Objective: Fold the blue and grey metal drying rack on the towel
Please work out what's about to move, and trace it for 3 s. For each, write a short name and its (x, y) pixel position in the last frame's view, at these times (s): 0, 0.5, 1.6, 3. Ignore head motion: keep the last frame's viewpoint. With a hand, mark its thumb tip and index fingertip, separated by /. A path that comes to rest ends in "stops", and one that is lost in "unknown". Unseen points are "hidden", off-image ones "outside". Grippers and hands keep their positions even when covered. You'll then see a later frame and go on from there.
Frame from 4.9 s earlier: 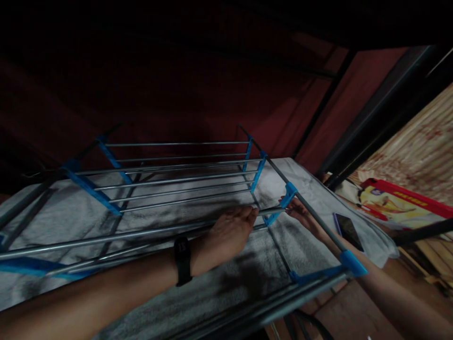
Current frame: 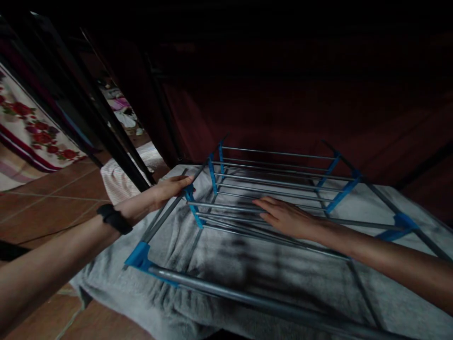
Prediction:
right hand: (262, 214)/(252, 205) (212, 206)/(205, 204) (209, 202)/(209, 202) (208, 201)/(209, 203)

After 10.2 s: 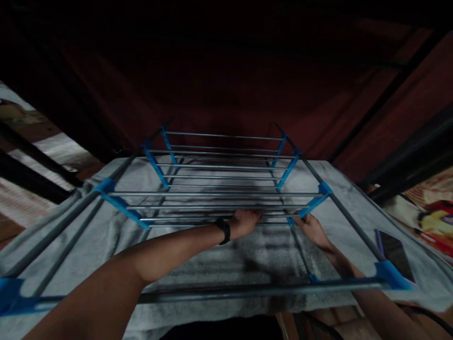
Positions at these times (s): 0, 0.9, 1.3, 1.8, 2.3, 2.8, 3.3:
blue and grey metal drying rack: (218, 206) (210, 212) (231, 208) (237, 205) stops
left hand: (257, 221)/(259, 218) (26, 176)/(53, 180) (128, 230)/(137, 218) (147, 223)/(147, 223) (145, 223)/(146, 224) (144, 223)/(148, 222) (144, 223)/(149, 218)
right hand: (292, 218)/(291, 215) (377, 211)/(363, 200) (205, 239)/(191, 227) (173, 225)/(171, 224) stops

